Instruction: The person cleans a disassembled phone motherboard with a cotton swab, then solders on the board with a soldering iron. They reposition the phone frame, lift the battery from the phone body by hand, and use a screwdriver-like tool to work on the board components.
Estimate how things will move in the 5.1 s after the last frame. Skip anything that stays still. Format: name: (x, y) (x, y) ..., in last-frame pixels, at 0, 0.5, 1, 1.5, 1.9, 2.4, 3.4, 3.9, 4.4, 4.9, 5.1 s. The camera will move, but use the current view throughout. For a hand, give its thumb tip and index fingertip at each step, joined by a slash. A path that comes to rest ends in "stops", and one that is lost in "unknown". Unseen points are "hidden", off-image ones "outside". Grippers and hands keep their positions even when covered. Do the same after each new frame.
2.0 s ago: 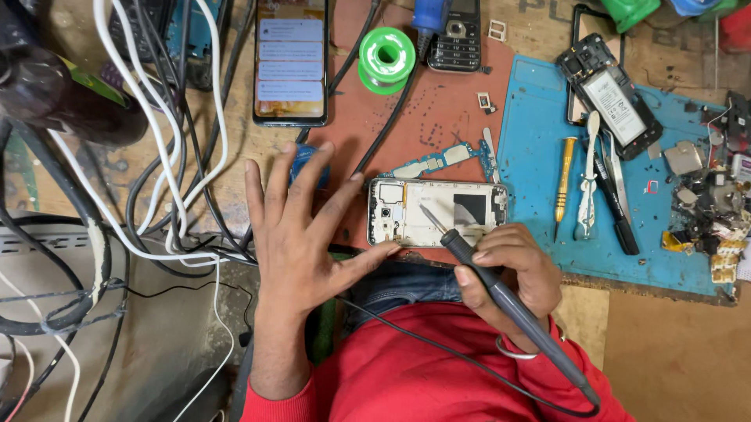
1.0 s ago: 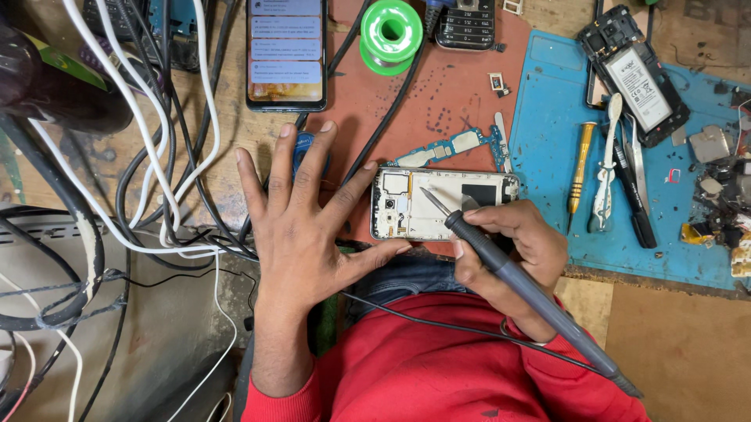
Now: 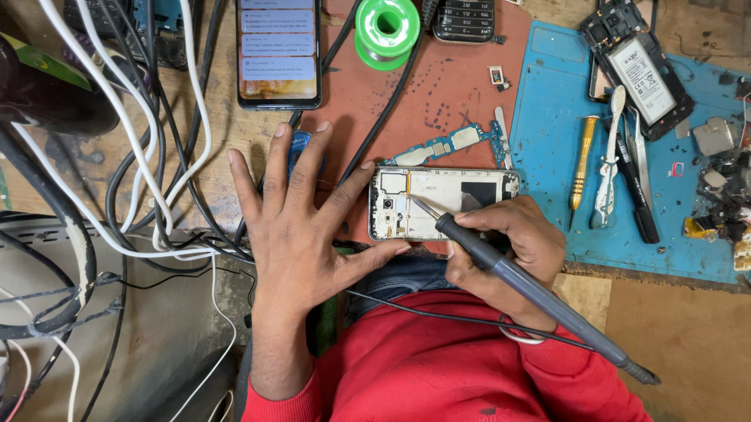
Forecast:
grey soldering iron: (528, 287) (530, 289) (529, 288) (531, 288) (532, 284) (534, 283) (558, 295) (636, 346) (600, 346) (628, 343) (608, 316)
left hand: (408, 243)/(368, 166) (407, 244)/(367, 166) (408, 244)/(368, 166) (408, 245)/(369, 165) (407, 244)/(397, 204) (407, 245)/(395, 204) (404, 247)/(393, 194) (400, 253)/(376, 182) (402, 252)/(376, 188) (404, 253)/(376, 185) (405, 253)/(377, 181)
right hand: (449, 246)/(466, 221) (453, 244)/(467, 221) (445, 253)/(468, 219) (455, 246)/(471, 220) (451, 249)/(466, 218) (446, 245)/(463, 216) (521, 248)/(546, 228) (620, 329)/(664, 308) (589, 318)/(631, 307) (621, 318)/(654, 286) (585, 294)/(618, 248)

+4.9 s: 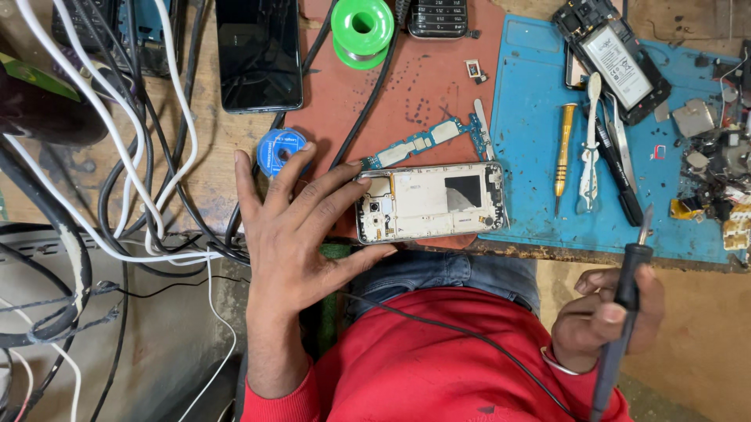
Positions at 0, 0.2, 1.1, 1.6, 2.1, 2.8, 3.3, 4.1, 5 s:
grey soldering iron: (620, 326) (594, 297) (511, 258) (509, 258) (506, 257) (505, 256) (473, 259) (451, 270) (422, 290)
small blue wire spool: (283, 154) (283, 154) (296, 152) (296, 148) (296, 144) (305, 144) (298, 169) (308, 186) (301, 182)
left hand: (392, 246)/(361, 181) (394, 246)/(362, 177) (309, 193)/(302, 177) (314, 213)/(315, 192) (289, 213)/(304, 180) (285, 198)/(291, 169) (313, 224)/(309, 215) (343, 248)/(343, 232) (352, 231)/(347, 230)
right hand: (611, 302)/(642, 268) (570, 277)/(601, 230) (473, 226)/(499, 196) (471, 221)/(498, 193) (468, 220)/(494, 191) (467, 218)/(493, 189) (413, 233)/(440, 215) (383, 244)/(406, 223) (371, 248)/(394, 240)

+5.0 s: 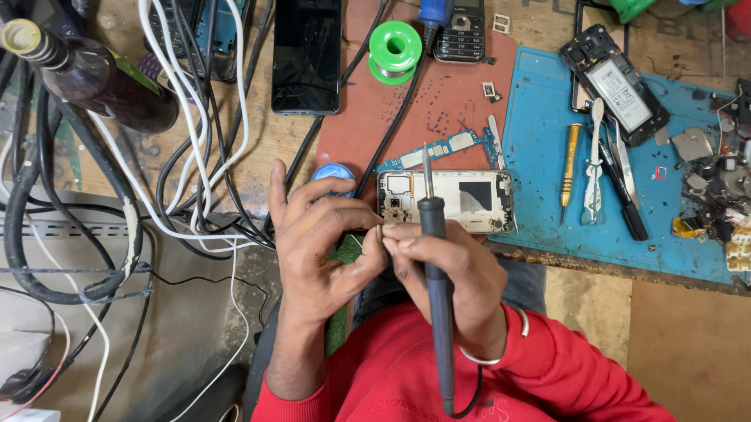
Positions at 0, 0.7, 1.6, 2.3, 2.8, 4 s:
grey soldering iron: (438, 281) (450, 277) (460, 287) (474, 268) (462, 285) (477, 271)
small blue wire spool: (333, 179) (334, 183) (335, 184) (333, 191) stops
left hand: (375, 228)/(371, 226) (382, 229)/(376, 227) (387, 233)/(381, 231) (390, 246)/(380, 246) (395, 251)/(387, 249) (388, 242)/(385, 227)
right hand: (392, 242)/(414, 231) (401, 243)/(427, 233) (411, 250)/(446, 245) (422, 236)/(452, 230) (405, 257)/(441, 260) (418, 252)/(455, 244)

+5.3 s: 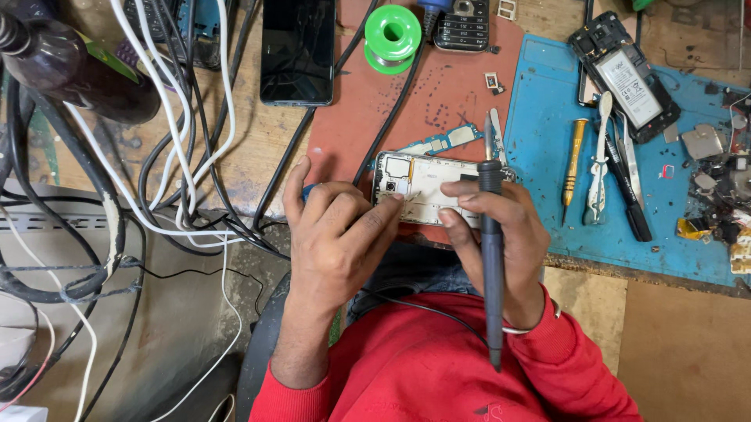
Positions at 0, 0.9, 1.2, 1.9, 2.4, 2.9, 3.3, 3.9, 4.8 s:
grey soldering iron: (492, 244) (512, 264) (491, 274) (496, 281) (490, 283) (490, 284) (497, 278) stops
right hand: (440, 215)/(467, 196) (468, 251)/(505, 198) (449, 239)/(475, 210) (436, 238)/(454, 216) (435, 239)/(447, 218) (428, 245)/(445, 220) (435, 235)/(458, 210) (421, 235)/(445, 214) (419, 237)/(446, 211)

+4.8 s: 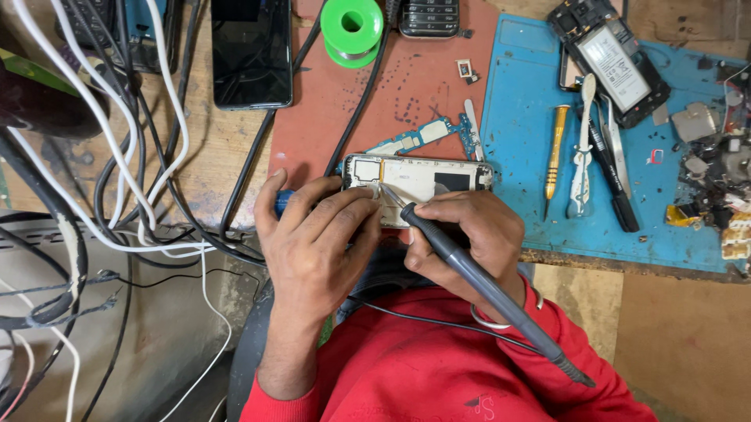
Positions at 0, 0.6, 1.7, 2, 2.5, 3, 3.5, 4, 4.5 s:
grey soldering iron: (481, 281) (480, 282) (487, 281) (484, 281) (481, 281) (481, 281) (488, 281) (486, 279) (524, 258)
left hand: (373, 214)/(369, 203) (373, 209)/(368, 199) (371, 207)/(367, 200) (373, 209)/(368, 199) (373, 212)/(368, 201) (372, 210)/(367, 201) (372, 209)/(365, 201) (346, 195)/(336, 189) (348, 191)/(335, 176)
right hand: (399, 237)/(424, 210) (401, 237)/(425, 211) (409, 242)/(435, 209) (401, 242)/(430, 211) (407, 231)/(425, 211) (406, 235)/(424, 212) (411, 237)/(432, 210) (416, 228)/(433, 195) (406, 216)/(422, 186)

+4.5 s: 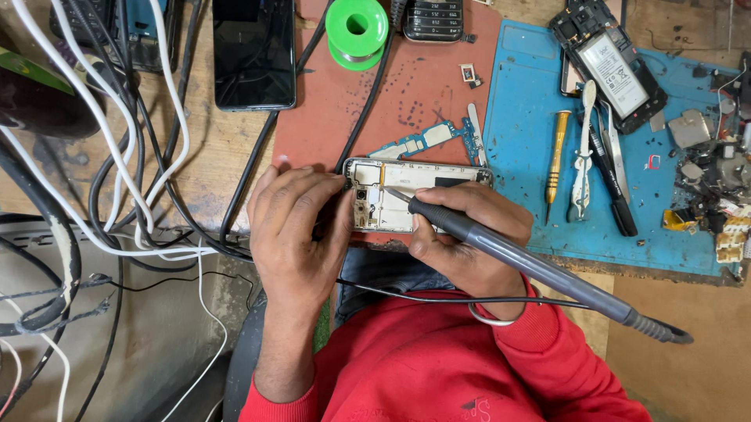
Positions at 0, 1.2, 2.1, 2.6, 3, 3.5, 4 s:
grey soldering iron: (528, 263) (528, 260) (526, 263) (519, 262) (517, 261) (518, 251) (489, 220)
left hand: (350, 194)/(337, 179) (351, 195)/(338, 181) (351, 196)/(338, 182) (333, 197)/(318, 169) (310, 192)/(296, 162) (319, 207)/(300, 169) (284, 226)/(274, 168)
right hand: (409, 220)/(425, 190) (410, 220)/(426, 189) (406, 225)/(422, 192) (429, 208)/(444, 183) (443, 213)/(470, 192) (478, 216)/(496, 173) (470, 187)/(518, 158)

